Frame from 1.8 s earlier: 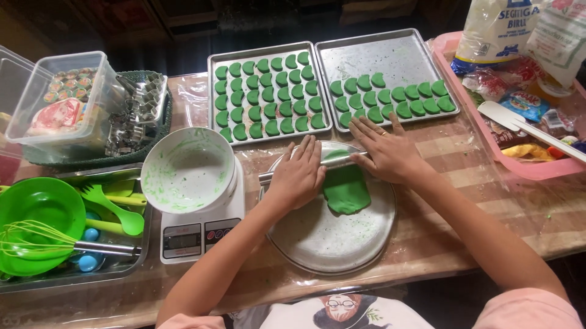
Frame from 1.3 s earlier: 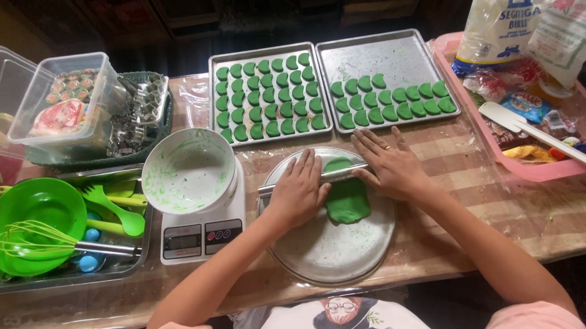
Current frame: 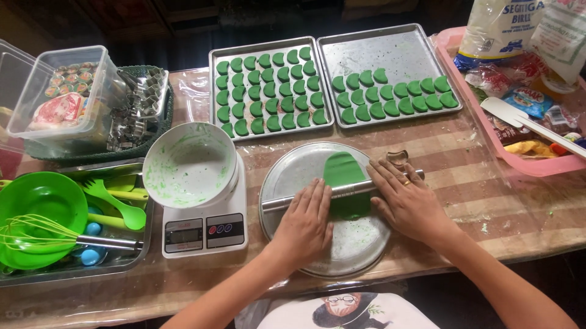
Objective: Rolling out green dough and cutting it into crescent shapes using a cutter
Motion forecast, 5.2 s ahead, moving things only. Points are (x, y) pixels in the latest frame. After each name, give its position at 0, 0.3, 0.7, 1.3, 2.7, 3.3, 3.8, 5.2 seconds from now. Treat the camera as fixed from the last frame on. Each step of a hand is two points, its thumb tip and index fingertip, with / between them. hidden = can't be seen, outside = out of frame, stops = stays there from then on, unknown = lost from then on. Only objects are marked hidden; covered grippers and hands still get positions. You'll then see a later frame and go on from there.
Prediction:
steel rolling pin: (343, 191) (339, 177) (344, 192) (352, 211) (513, 133) stops
green dough sheet: (346, 184) (345, 188) (347, 184) (347, 184) (354, 176) (329, 175) (313, 170) (313, 170)
metal crescent cutter: (396, 157) (396, 157) (396, 157) (396, 157) (396, 157) (397, 159) hidden (300, 179)
left hand: (330, 226)/(328, 187) (330, 198)/(318, 166) (330, 227)/(325, 188) (337, 227)/(333, 193) (358, 150)/(357, 155) (299, 172)/(296, 162) (290, 181)/(290, 173) (284, 179)/(285, 178)
right hand: (369, 201)/(366, 170) (361, 174)/(355, 149) (374, 199)/(366, 169) (391, 215)/(384, 199) (468, 164)/(469, 145) (398, 170)/(396, 154) (334, 177)/(318, 157) (308, 200)/(296, 168)

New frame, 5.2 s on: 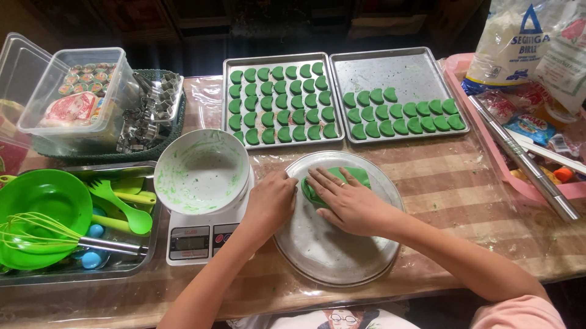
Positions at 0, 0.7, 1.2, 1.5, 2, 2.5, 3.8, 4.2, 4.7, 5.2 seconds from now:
metal crescent cutter: (313, 190) (313, 189) (313, 189) (313, 188) (312, 187) (308, 187) (317, 177) (318, 172) (323, 173) hidden
left hand: (293, 190)/(294, 188) (295, 190)/(293, 189) (297, 191)/(295, 190) (297, 188)/(296, 179) (296, 185)/(297, 176) (293, 185)/(294, 178) (310, 189)/(307, 176) (309, 187)/(306, 174) (306, 179)/(312, 175) (308, 176)/(313, 176)
right hand: (317, 212)/(307, 179) (314, 217)/(304, 185) (312, 223)/(304, 186) (313, 223)/(305, 186) (317, 203)/(309, 177) (314, 201)/(312, 184) (314, 180)/(312, 176) (312, 180)/(317, 176) (316, 180)/(313, 175) (317, 176)/(313, 173)

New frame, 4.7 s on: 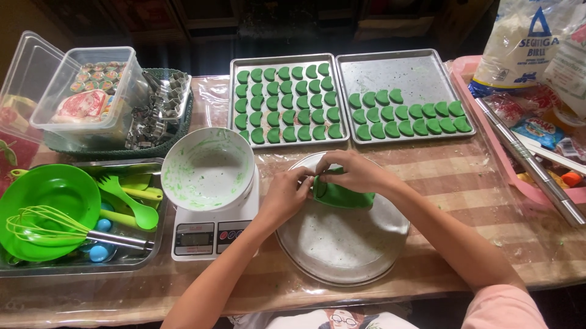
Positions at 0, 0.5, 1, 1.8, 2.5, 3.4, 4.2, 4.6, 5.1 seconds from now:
green dough sheet: (344, 193) (346, 192) (343, 192) (350, 182) stops
metal crescent cutter: (328, 174) hidden hidden (336, 178) (353, 198) (347, 193) (355, 197) (341, 198) (340, 197)
green dough crescent: hidden hidden hidden hidden (344, 212) (330, 235) stops
left hand: (311, 180)/(317, 176) (313, 177)/(318, 177) (310, 177)/(314, 174) (324, 187)/(328, 166) (350, 211)/(353, 194) (341, 204)/(345, 175) (329, 202)/(327, 195) (326, 203)/(323, 196) (321, 199)/(320, 198)
right hand: (321, 181)/(318, 176) (322, 178)/(318, 174) (321, 176)/(318, 173) (330, 183)/(325, 174) (340, 201)/(340, 200) (340, 205)/(339, 177) (347, 198)/(350, 198) (344, 207)/(345, 188) (340, 206)/(336, 186)

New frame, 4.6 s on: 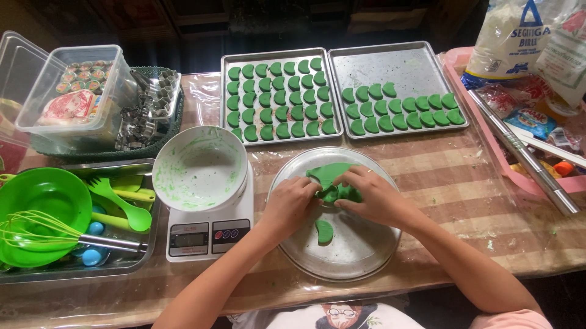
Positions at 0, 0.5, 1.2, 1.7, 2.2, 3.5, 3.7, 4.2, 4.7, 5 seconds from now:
green dough sheet: (333, 178) (333, 178) (333, 178) (333, 178) (333, 178) (343, 181) (343, 182) (345, 185) (338, 183) (338, 183)
metal crescent cutter: (335, 195) (334, 194) (329, 195) (330, 196) hidden hidden hidden (361, 187) (358, 188) (355, 190)
left hand: (320, 200)/(317, 193) (315, 196)/(314, 196) (308, 192)/(308, 182) (311, 192)/(310, 187) (318, 200)/(318, 198) (319, 202)/(321, 202) (322, 203)/(322, 199) (336, 198)/(332, 195) (335, 196)/(336, 177) (336, 194)/(334, 177)
right hand: (338, 204)/(338, 185) (334, 203)/(330, 183) (327, 233)/(317, 194) (327, 235)/(316, 194) (348, 194)/(344, 182) (346, 199)/(347, 189) (346, 199)/(347, 189) (351, 185)/(342, 167) (353, 188)/(341, 176) (340, 206)/(337, 177)

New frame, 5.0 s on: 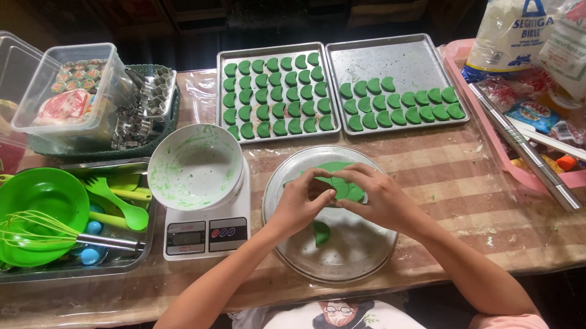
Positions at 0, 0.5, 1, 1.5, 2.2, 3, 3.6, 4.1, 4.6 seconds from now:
metal crescent cutter: (353, 187) (349, 190) (347, 191) (345, 192) (344, 192) (345, 192) (346, 194) (367, 185) (368, 189)
left hand: (333, 192)/(332, 174) (321, 184)/(322, 169) (321, 185)/(324, 173) (320, 185)/(322, 173) (318, 181)/(321, 172) (320, 184)/(326, 179) (326, 200)/(328, 193) (338, 201)/(338, 206) (340, 203)/(342, 203)
right hand: (338, 203)/(334, 174) (345, 205)/(345, 182) (342, 206)/(343, 183) (346, 207)/(344, 177) (341, 227)/(333, 189) (341, 228)/(334, 189) (346, 213)/(337, 183) (367, 191)/(362, 183) (367, 191)/(365, 183)

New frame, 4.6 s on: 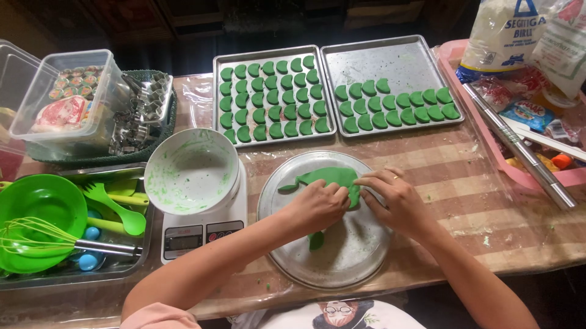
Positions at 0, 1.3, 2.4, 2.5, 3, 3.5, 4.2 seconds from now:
green dough sheet: (331, 180) (333, 192) stops
metal crescent cutter: (362, 190) (359, 197) (352, 189) stops
left hand: (335, 205)/(336, 205) (317, 194)/(318, 185) (318, 203)/(317, 197) (319, 203)/(317, 197) stops
right hand: (361, 192)/(358, 185) (351, 200)/(347, 188) (360, 206)/(343, 178) stops

